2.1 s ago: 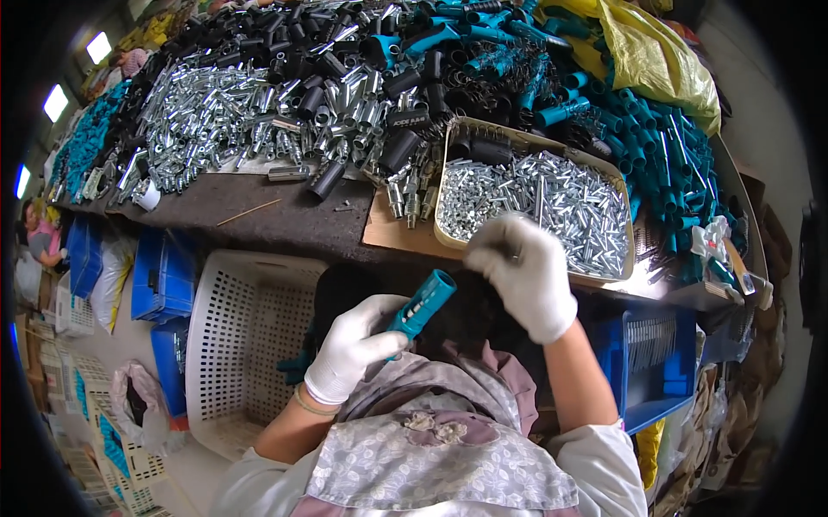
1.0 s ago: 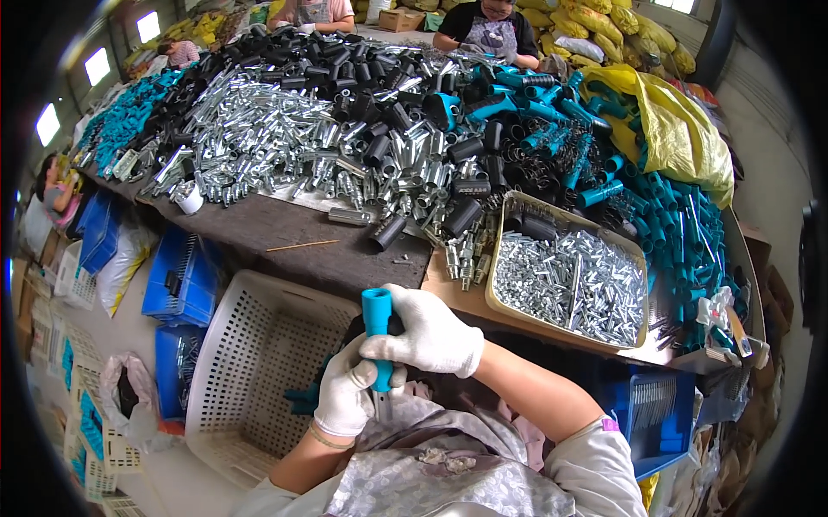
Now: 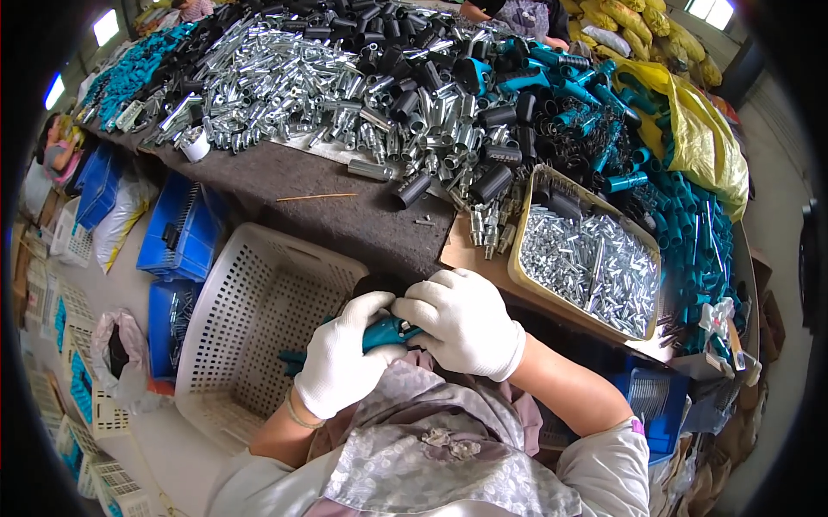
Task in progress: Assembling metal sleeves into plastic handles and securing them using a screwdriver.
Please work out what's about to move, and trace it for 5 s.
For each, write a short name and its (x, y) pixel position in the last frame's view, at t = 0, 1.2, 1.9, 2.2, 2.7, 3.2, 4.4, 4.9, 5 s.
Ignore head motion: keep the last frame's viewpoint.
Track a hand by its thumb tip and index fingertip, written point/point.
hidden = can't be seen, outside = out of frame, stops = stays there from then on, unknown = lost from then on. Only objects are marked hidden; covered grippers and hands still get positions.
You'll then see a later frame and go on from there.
teal plastic tube with metal tip: (384, 332) (409, 318) (488, 374) (498, 368) (513, 386) (500, 376) (498, 342) (476, 334) (467, 338)
black grip sleeve: (413, 190) (454, 238) (539, 343) (538, 359) (535, 380) (524, 367) (521, 332) (501, 323) (494, 326)
narrow coil spring: hidden hidden hidden hidden hidden (677, 310) (552, 321) (534, 310) (531, 313)
teal pistol-grip handle: hidden hidden hidden hidden hidden hidden (631, 104) (684, 153) (649, 257)
left hand: (404, 348)/(387, 296) (401, 327)/(413, 308) (507, 368)/(501, 353) (523, 386)/(523, 333) (524, 402)/(545, 362) (515, 395)/(531, 352) (527, 360)/(522, 312) (512, 356)/(495, 303) (505, 360)/(489, 306)
right hand: (416, 343)/(399, 310) (464, 234)/(454, 193) (540, 352)/(557, 306) (522, 347)/(541, 344) (667, 307)/(668, 310) (679, 308)/(677, 309) (633, 117)/(625, 96) (687, 169)/(687, 141) (652, 267)/(643, 234)

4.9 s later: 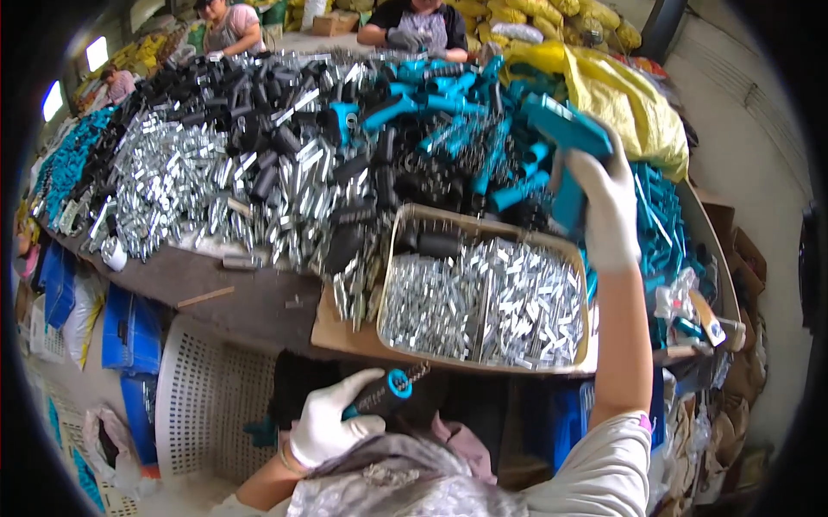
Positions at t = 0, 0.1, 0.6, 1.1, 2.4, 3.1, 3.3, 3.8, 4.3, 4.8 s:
teal plastic tube with metal tip: (353, 410) (345, 415) (338, 447) (322, 472) (335, 469) (331, 433) (335, 447) (403, 415) (388, 423) (385, 419)
black grip sleeve: (379, 394) (372, 399) (371, 439) (375, 472) (362, 469) (348, 426) (361, 446) (408, 452) (406, 459) hidden
narrow coil spring: (415, 374) (410, 378) (413, 428) hidden hidden hidden hidden hidden hidden hidden
teal pistol-grip handle: (569, 140) (533, 293) (475, 426) (453, 424) (434, 479) (386, 430) (423, 447) (411, 472) (421, 479) (470, 443)
metal nozzle fitting: hidden hidden hidden hidden hidden hidden (344, 302) (342, 300) (345, 314) (327, 377)
left hand: (392, 428)/(374, 373) (385, 433)/(368, 377) (364, 458)/(364, 415) (354, 491)/(382, 459) (349, 452)/(350, 438) (356, 445)/(348, 429) (338, 445)/(336, 434) (321, 317)/(333, 302) (335, 324)/(334, 311) (339, 389)/(331, 373)
right hand: (576, 160)/(573, 122) (530, 312)/(528, 261) (484, 433)/(464, 405) (437, 485)/(404, 483) (463, 426)/(433, 399) (402, 477)/(392, 456) (432, 404)/(430, 419) (389, 436)/(387, 416) (373, 433)/(366, 397) (365, 431)/(371, 392)

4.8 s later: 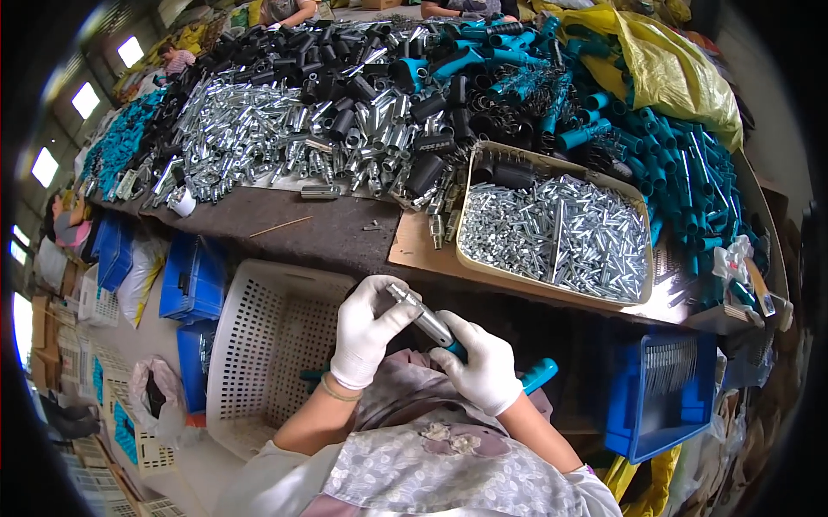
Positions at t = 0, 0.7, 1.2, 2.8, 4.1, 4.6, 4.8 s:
teal plastic tube with metal tip: (454, 345) (472, 371) (475, 364) (495, 357) hidden hidden hidden
teal pistol-grip handle: (536, 376) (511, 412) (548, 372) (461, 357) (473, 352) hidden hidden
metal nozzle fitting: (401, 295) (416, 331) (414, 336) (567, 304) hidden hidden hidden
left hand: (413, 305)/(406, 289) (430, 351)/(435, 316) (423, 349)/(423, 331) (441, 395)/(445, 320) (461, 365)/(455, 339) (458, 358)/(454, 347) (462, 358)/(458, 347)
right hand: (432, 357)/(442, 316) (452, 372)/(437, 363) (449, 374)/(446, 350) (521, 349)/(499, 333) (454, 328)/(454, 323) (456, 322)/(455, 317) (463, 320)/(464, 318)

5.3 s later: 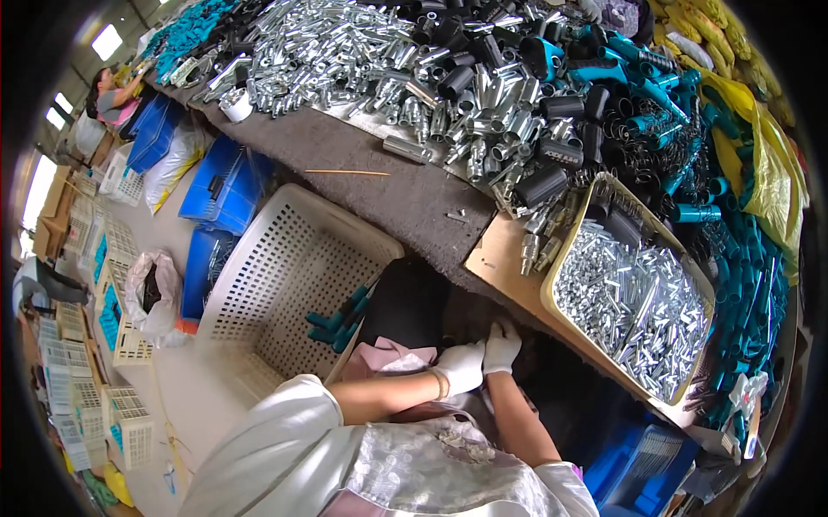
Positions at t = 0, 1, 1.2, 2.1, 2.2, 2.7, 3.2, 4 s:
teal pistol-grip handle: hidden (329, 307) (323, 303) (301, 283) stops
slotted metal sleeve: (406, 150) (406, 150) (406, 150) (448, 264) (474, 313) (466, 351) (456, 351) (470, 297)
slim metal cylinder: hidden hidden hidden hidden hidden hidden (500, 167) (414, 179)
left hand: (480, 366)/(480, 355) (324, 310)/(320, 312) (323, 302)/(323, 299) (422, 268)/(445, 246) (455, 269)/(480, 245) (490, 178)/(498, 159) (505, 179)/(502, 160) (383, 156)/(392, 151)
right hand: (494, 319)/(493, 318) (475, 379)/(460, 368) outside (520, 318)/(447, 309) (504, 336)/(445, 309) (449, 368)/(441, 355) (440, 373)/(433, 358) (455, 316)/(454, 298)

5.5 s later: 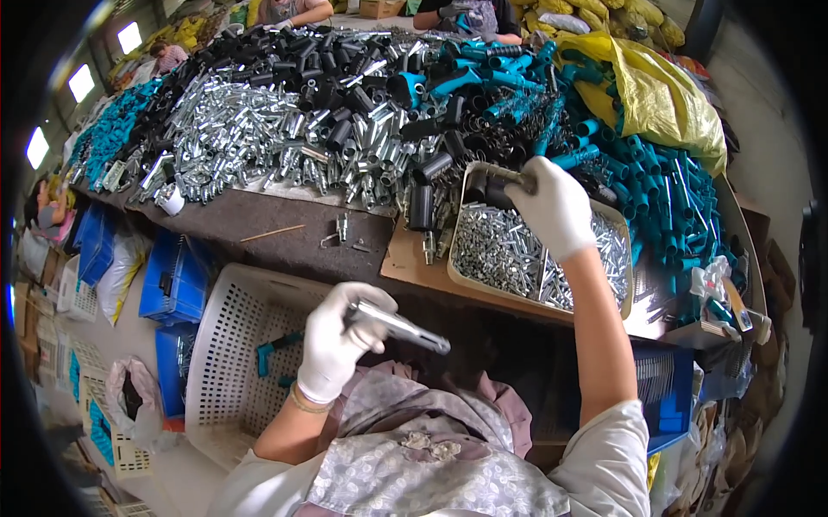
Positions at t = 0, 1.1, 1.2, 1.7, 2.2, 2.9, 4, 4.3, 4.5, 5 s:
slotted metal sleeve: (411, 333) (469, 393) (470, 383) (472, 384) (462, 379) (467, 371) (413, 336) (433, 365) (439, 371) (445, 373)
slim metal cylinder: (366, 311) (445, 389) (444, 382) (447, 383) (436, 381) (438, 376) (377, 354) (394, 373) (402, 378) (405, 378)
wide coil spring: (520, 181) (493, 394) (493, 382) (499, 380) (489, 374) (494, 364) (444, 317) (466, 358) (476, 366) (480, 367)
thin metal rod: hidden hidden hidden hidden hidden (598, 386) (480, 339) (497, 359) (494, 362) (501, 364)
left hand: (391, 317)/(384, 301) (462, 404)/(470, 384) (460, 399)/(466, 378) (462, 397)/(465, 377) (450, 391)/(454, 372) (456, 387)/(457, 368) (405, 359)/(400, 332) (422, 379)/(420, 357) (429, 384)/(428, 362) (430, 388)/(434, 365)
right hand: (512, 188)/(528, 177) (567, 371)/(564, 362) (629, 359)/(627, 353) (619, 377)/(617, 377) (625, 368)/(623, 370) (633, 378)/(631, 368) (504, 349)/(502, 346) (513, 361)/(511, 355) (491, 370)/(490, 363) (498, 371)/(495, 365)

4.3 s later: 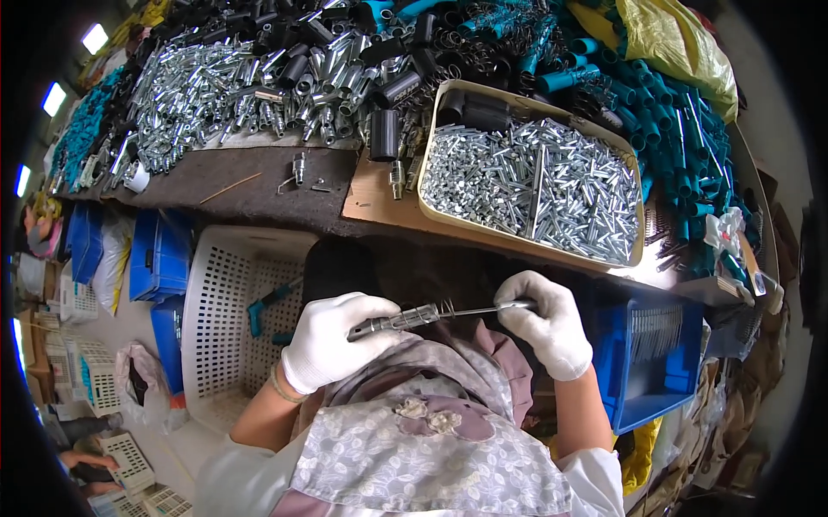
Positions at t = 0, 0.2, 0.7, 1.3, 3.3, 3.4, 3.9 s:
slotted metal sleeve: (408, 319) (415, 327) (423, 328) (426, 337) (439, 340) (440, 346) (432, 314)
slim metal cylinder: (362, 331) (372, 336) (376, 336) (382, 338) (387, 339) (385, 336) (376, 327)
wide coil spring: (446, 310) (458, 320) (464, 320) hidden (477, 336) (471, 342) (471, 309)
thin metal rod: (485, 310) (481, 314) (489, 317) (468, 332) hidden hidden hidden
teal plastic tube: hidden hidden hidden hidden (505, 389) (501, 403) (589, 205)
left hand: (396, 336)/(391, 311) (404, 342)/(401, 316) (406, 346)/(409, 319) (409, 351)/(414, 327) (415, 357)/(419, 329) (415, 360)/(423, 336) (406, 342)/(408, 311)
right hand: (504, 312)/(501, 305) (477, 324)/(476, 316) (486, 325)/(482, 317) (460, 344)/(468, 321) (478, 394)/(478, 359) (481, 395)/(485, 368) (586, 230)/(608, 190)

